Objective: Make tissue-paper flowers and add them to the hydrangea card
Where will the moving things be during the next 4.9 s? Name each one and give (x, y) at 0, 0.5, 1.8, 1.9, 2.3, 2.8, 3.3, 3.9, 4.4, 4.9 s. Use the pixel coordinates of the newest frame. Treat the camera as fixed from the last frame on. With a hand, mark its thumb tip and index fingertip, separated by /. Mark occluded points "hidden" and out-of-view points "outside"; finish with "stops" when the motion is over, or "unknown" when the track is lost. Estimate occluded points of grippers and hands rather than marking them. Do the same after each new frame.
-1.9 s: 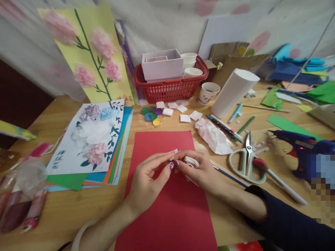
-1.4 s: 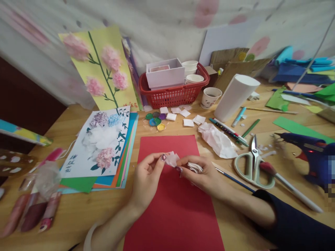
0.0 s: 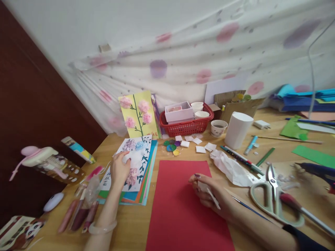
stack of white tissue squares: (205, 190) (205, 190) (201, 183) (202, 183) (203, 182) (203, 188) stops
layered white tissue square: hidden hidden (192, 186) (192, 185) (180, 175) (189, 188) (190, 189) (190, 186) stops
left hand: (131, 157)/(132, 152) (208, 198)/(206, 193) (193, 191)/(183, 187) (192, 187)/(179, 185) (178, 171)/(171, 172) (190, 185)/(185, 180) (191, 188)/(187, 180) (186, 185)/(190, 184) stops
right hand: (194, 176)/(191, 181) (196, 170)/(192, 171) (191, 184)/(190, 182) (191, 183)/(190, 180) (196, 183)/(193, 173) (189, 188)/(194, 195) (190, 187)/(194, 197) (192, 183)/(194, 192) stops

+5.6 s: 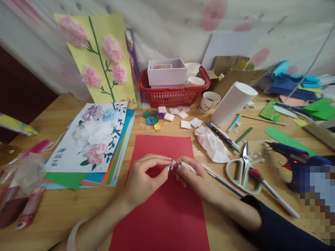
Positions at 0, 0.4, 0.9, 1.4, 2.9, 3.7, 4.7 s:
layered white tissue square: (172, 166) (172, 166) (169, 164) (169, 160) stops
left hand: (167, 167)/(173, 165) (167, 166)/(173, 165) (161, 162)/(166, 162) (157, 156)/(161, 153) (165, 167)/(175, 161) stops

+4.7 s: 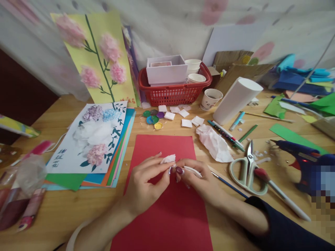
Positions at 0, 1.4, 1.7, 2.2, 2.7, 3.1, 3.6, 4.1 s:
stack of white tissue squares: (192, 172) (191, 172) (191, 173) (191, 173) (190, 174) (190, 173) (188, 171) (184, 164)
layered white tissue square: (169, 160) (160, 152) (165, 157) (164, 156) (157, 152) (153, 149) (117, 127) hidden
left hand: (167, 168)/(174, 163) (163, 163)/(166, 160) (166, 166)/(171, 166) (165, 165)/(170, 164) (158, 160)/(159, 157) (146, 147)/(147, 148) (115, 128)/(118, 126) (138, 140)/(141, 132)
right hand: (174, 169)/(174, 178) (175, 168)/(170, 177) (174, 169)/(170, 178) (174, 169)/(167, 175) (175, 170)/(169, 178) (175, 169)/(170, 177) (173, 166)/(176, 181) (181, 150)/(174, 150)

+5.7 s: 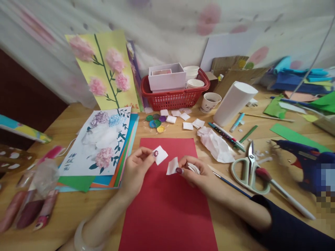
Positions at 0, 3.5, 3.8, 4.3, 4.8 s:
stack of white tissue squares: (193, 168) (193, 167) (192, 167) (193, 173) (189, 178)
thick white tissue square: (160, 155) (168, 153) stops
thin white tissue square: (173, 166) (176, 167) (175, 166) (174, 170) (174, 176)
right hand: (175, 168)/(179, 173) (177, 165)/(183, 174) (176, 163)/(178, 171) (177, 168)/(182, 180) (173, 182)/(176, 183)

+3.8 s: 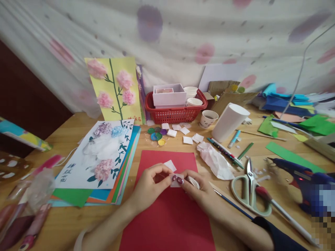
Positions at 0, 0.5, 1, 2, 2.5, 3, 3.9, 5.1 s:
stack of white tissue squares: (193, 183) (195, 189) (191, 194) (193, 189) stops
thin white tissue square: (176, 181) (175, 185) (176, 192) (177, 185) (178, 184) (175, 184) (175, 186) (173, 181)
left hand: (177, 174)/(175, 175) (179, 187)/(168, 191) (183, 195)/(170, 196) (174, 186)/(172, 189) (170, 187)/(172, 189) (170, 186)/(168, 190) (170, 188)/(174, 188) (166, 183)/(171, 182)
right hand: (178, 178)/(179, 186) (178, 184)/(183, 197) (175, 198)/(178, 199) (178, 189)/(180, 196) (177, 185)/(180, 193) (179, 185)/(180, 194) (177, 188)/(178, 195) (177, 185)/(174, 189)

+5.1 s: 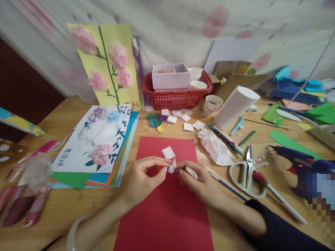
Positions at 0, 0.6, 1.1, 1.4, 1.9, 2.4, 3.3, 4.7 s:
left hand: (164, 169)/(170, 167) (168, 172)/(169, 174) (164, 165)/(162, 163) (163, 164)/(167, 164) (166, 170)/(166, 166) (159, 163)/(159, 158) (166, 171)/(175, 166) (164, 169)/(167, 157)
right hand: (177, 170)/(172, 174) (175, 171)/(174, 176) (176, 169)/(176, 175) (175, 169)/(177, 177) (174, 172)/(173, 178) (178, 172)/(178, 179) (176, 170)/(174, 173) (178, 171)/(178, 176)

